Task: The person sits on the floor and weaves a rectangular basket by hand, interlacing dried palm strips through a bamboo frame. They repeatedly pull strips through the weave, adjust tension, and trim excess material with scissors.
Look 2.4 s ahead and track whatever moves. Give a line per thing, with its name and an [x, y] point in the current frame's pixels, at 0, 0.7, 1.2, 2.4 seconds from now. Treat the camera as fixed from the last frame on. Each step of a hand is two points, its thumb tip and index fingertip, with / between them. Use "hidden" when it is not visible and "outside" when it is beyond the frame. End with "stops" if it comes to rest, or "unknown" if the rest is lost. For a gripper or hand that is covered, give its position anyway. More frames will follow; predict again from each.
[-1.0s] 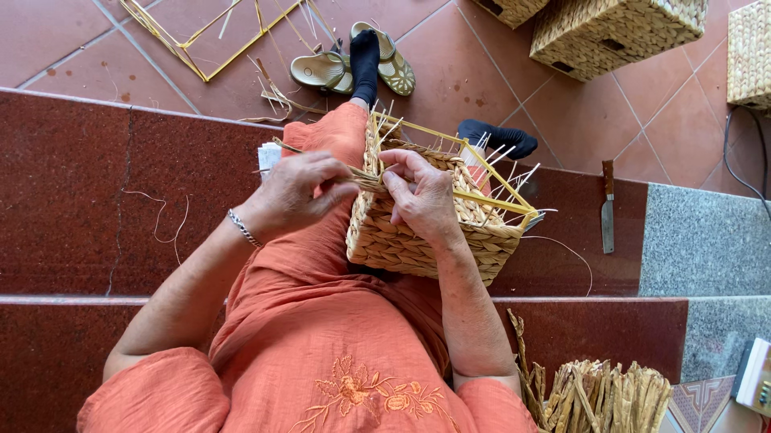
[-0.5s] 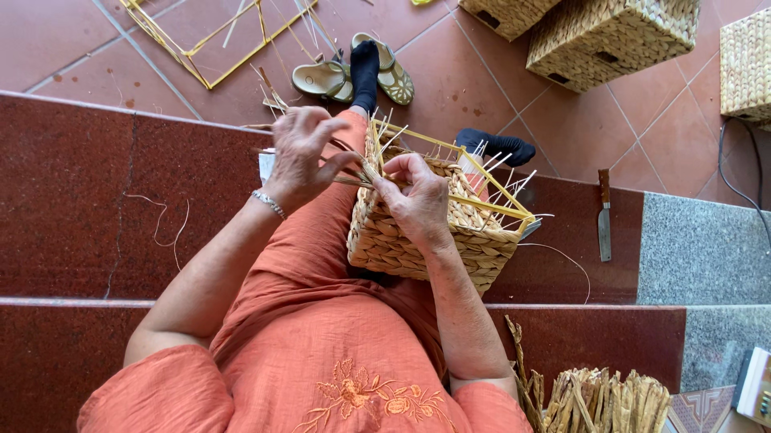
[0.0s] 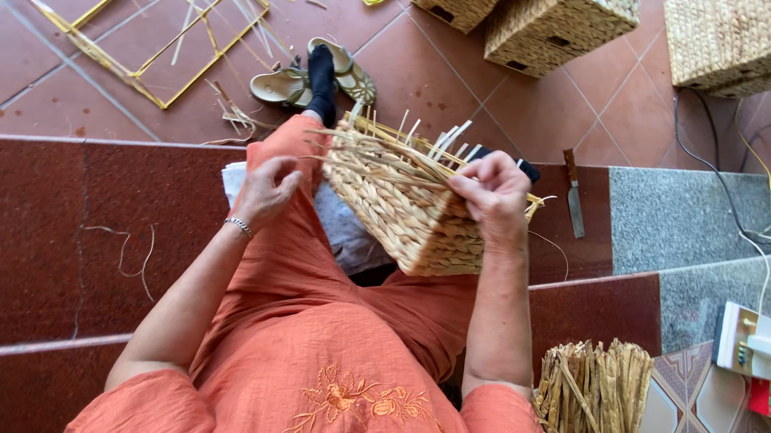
partly woven basket with yellow frame: [419, 201] [373, 208] stops
dried palm weaving strips: [404, 156] [391, 189] [384, 219] [399, 238]
left hand: [300, 166]/[295, 151] [306, 187]/[293, 152] [353, 257]/[362, 255] [423, 233]/[429, 236]
right hand: [457, 178]/[484, 180] [466, 236]/[468, 224] [456, 233]/[462, 231] [455, 232]/[461, 225]

